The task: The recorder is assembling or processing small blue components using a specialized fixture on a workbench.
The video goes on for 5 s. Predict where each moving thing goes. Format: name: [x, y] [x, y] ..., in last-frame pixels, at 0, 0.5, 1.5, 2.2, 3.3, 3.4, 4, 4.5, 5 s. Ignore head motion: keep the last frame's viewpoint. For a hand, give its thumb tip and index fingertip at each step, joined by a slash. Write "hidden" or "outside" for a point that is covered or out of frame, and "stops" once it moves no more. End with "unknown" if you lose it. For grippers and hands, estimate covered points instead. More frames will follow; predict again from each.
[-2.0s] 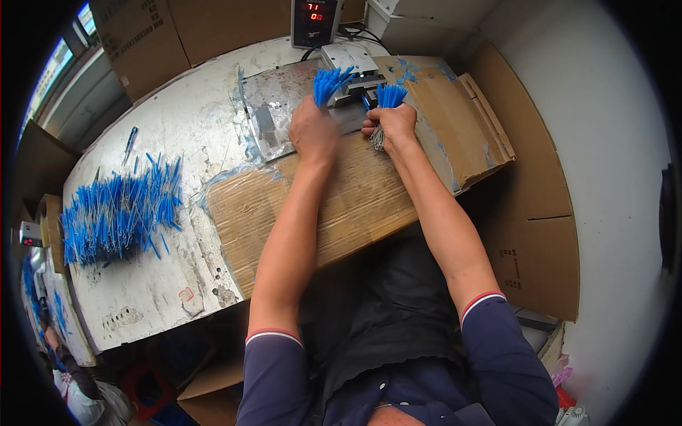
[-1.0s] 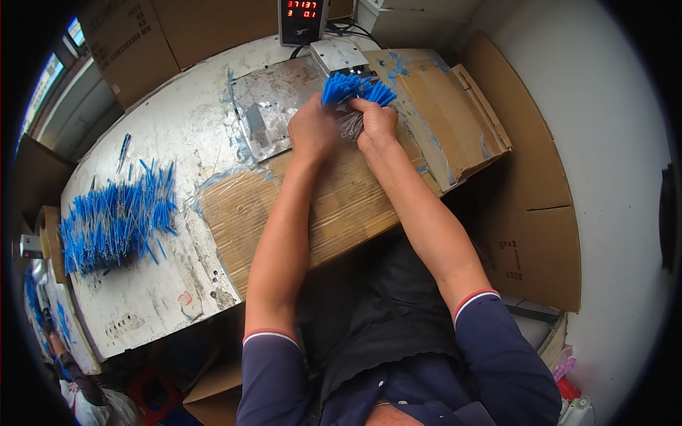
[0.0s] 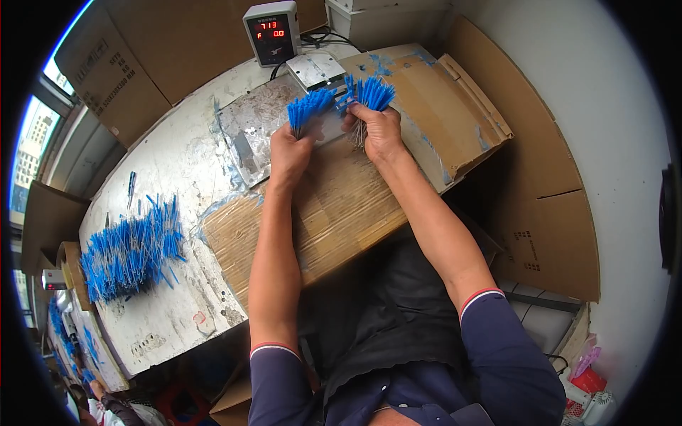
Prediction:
bunch of blue-tipped wire brushes: [305, 113] [305, 114] [296, 111] [281, 111] [286, 111] [287, 111] [277, 112] [283, 109] [307, 106]
bunch of blue-tipped wire brushes: [369, 108] [366, 112] [366, 115] [352, 134] [346, 124] [352, 123] [361, 111] [365, 111] [370, 118]
left hand: [319, 126]/[319, 122] [320, 127]/[320, 121] [314, 121]/[318, 127] [311, 118]/[309, 118] [316, 118]/[313, 117] [313, 117]/[311, 117] [297, 118]/[293, 118] [292, 118]/[287, 116] [306, 124]/[304, 117]
right hand: [352, 102]/[353, 102] [355, 105]/[352, 104] [349, 109]/[349, 108] [336, 127]/[333, 130] [329, 133]/[328, 129] [333, 131]/[336, 128] [341, 118]/[349, 117] [344, 114]/[352, 114] [354, 112]/[359, 111]

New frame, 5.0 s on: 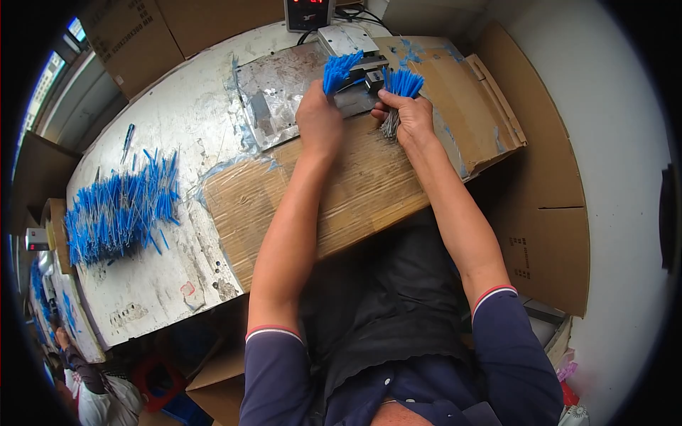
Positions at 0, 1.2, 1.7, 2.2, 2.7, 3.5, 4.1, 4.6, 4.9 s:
bunch of blue-tipped wire brushes: [336, 76] [318, 71] [324, 71] [340, 75] [345, 78] [327, 70] [343, 76] [342, 74] [323, 66]
bunch of blue-tipped wire brushes: [397, 99] [392, 91] [389, 91] [390, 98] [395, 99] [390, 90] [392, 97] [394, 101] [379, 103]
left hand: [331, 94]/[330, 86] [322, 91]/[317, 86] [322, 86]/[318, 81] [332, 93]/[330, 86] [334, 94]/[331, 85] [324, 86]/[318, 81] [331, 93]/[329, 84] [329, 97]/[330, 84] [322, 85]/[317, 76]
right hand: [382, 90]/[386, 91] [371, 93]/[376, 95] [372, 82]/[376, 87] [374, 92]/[376, 91] [379, 92]/[382, 90] [368, 89]/[375, 90] [376, 88]/[379, 88] [377, 93]/[380, 93] [363, 103]/[368, 102]

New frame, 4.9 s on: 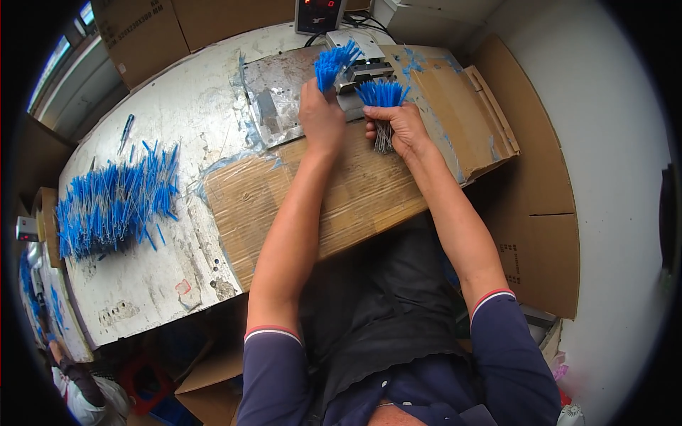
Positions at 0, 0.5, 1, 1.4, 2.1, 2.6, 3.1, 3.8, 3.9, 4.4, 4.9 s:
bunch of blue-tipped wire brushes: [331, 69] [339, 72] [343, 72] [324, 68] [317, 69] [339, 74] [352, 80] [330, 73] [323, 70] [327, 75] [299, 81]
bunch of blue-tipped wire brushes: [383, 109] [381, 114] [382, 117] [399, 107] [398, 102] [398, 104] [398, 107] [395, 101] [397, 102] [393, 111] [390, 109]
left hand: [329, 87]/[324, 79] [343, 92]/[340, 82] [344, 91]/[340, 80] [330, 90]/[327, 84] [324, 89]/[320, 84] [332, 93]/[329, 85] [336, 103]/[338, 90] [324, 91]/[318, 86] [325, 89]/[319, 85] [337, 92]/[341, 90] [321, 93]/[323, 102]
right hand: [367, 108]/[372, 106] [365, 113]/[369, 112] [368, 113]/[370, 113] [378, 103]/[384, 102] [377, 98]/[386, 97] [383, 95]/[385, 98] [380, 104]/[385, 103] [377, 98]/[383, 98] [378, 99]/[384, 98] [371, 115]/[376, 110] [373, 111]/[372, 106]

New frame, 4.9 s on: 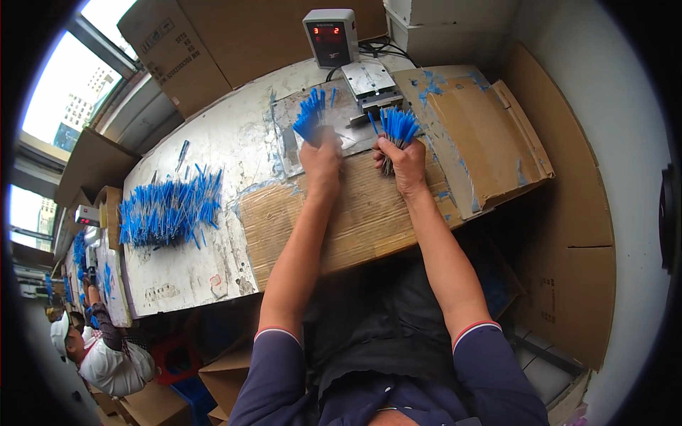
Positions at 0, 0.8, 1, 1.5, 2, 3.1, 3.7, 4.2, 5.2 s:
bunch of blue-tipped wire brushes: [311, 119] [182, 350] [175, 354] [194, 305] [247, 207] [330, 216] [338, 189] [336, 167] [320, 119]
bunch of blue-tipped wire brushes: [396, 138] [410, 130] [404, 130] [411, 134] [410, 142] [398, 140] [395, 139] [393, 137] [409, 130]
left hand: [331, 129]/[335, 136] [187, 348]/[196, 347] [180, 349]/[185, 347] [199, 299]/[199, 293] [270, 205]/[272, 199] [314, 222]/[325, 207] [328, 201]/[332, 186] [341, 173]/[342, 166] [326, 119]/[320, 121]
right hand: [379, 142]/[379, 137] [388, 133]/[388, 129] [384, 136]/[385, 132] [391, 136]/[393, 130] [391, 140]/[396, 136] [382, 141]/[382, 139] [375, 141]/[375, 137] [378, 139]/[381, 137] [391, 130]/[397, 129]

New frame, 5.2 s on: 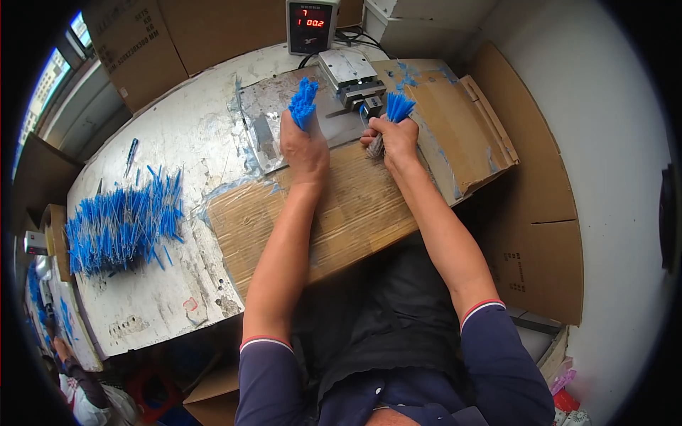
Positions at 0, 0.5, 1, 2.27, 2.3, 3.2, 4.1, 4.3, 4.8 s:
bunch of blue-tipped wire brushes: [304, 106] [347, 113] [342, 109] [310, 100] [310, 100] [339, 103] [322, 98] [325, 99] [341, 104]
left hand: [311, 107]/[302, 109] [334, 128]/[332, 115] [327, 126]/[326, 116] [320, 108]/[320, 111] [321, 108]/[321, 110] [331, 116]/[328, 116] [318, 116]/[315, 107] [319, 115]/[316, 107] [329, 118]/[329, 113]

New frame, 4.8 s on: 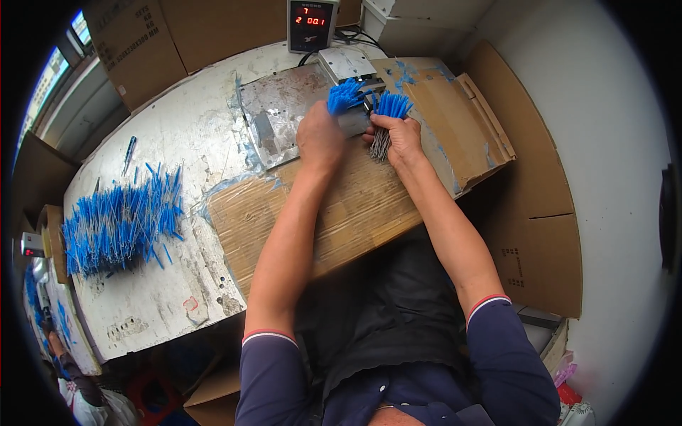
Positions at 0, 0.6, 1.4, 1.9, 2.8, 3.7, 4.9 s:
bunch of blue-tipped wire brushes: [342, 100] [342, 101] [356, 98] [355, 101] [337, 97] [320, 93] [347, 101]
bunch of blue-tipped wire brushes: [388, 120] [387, 118] [399, 113] [395, 116] [370, 128] [385, 118] [388, 120]
right hand: [373, 114]/[375, 114] [369, 118]/[375, 118] [384, 104]/[385, 106] [378, 113]/[383, 111] [352, 134]/[355, 129] [366, 116]/[374, 114] [371, 119]/[377, 116]

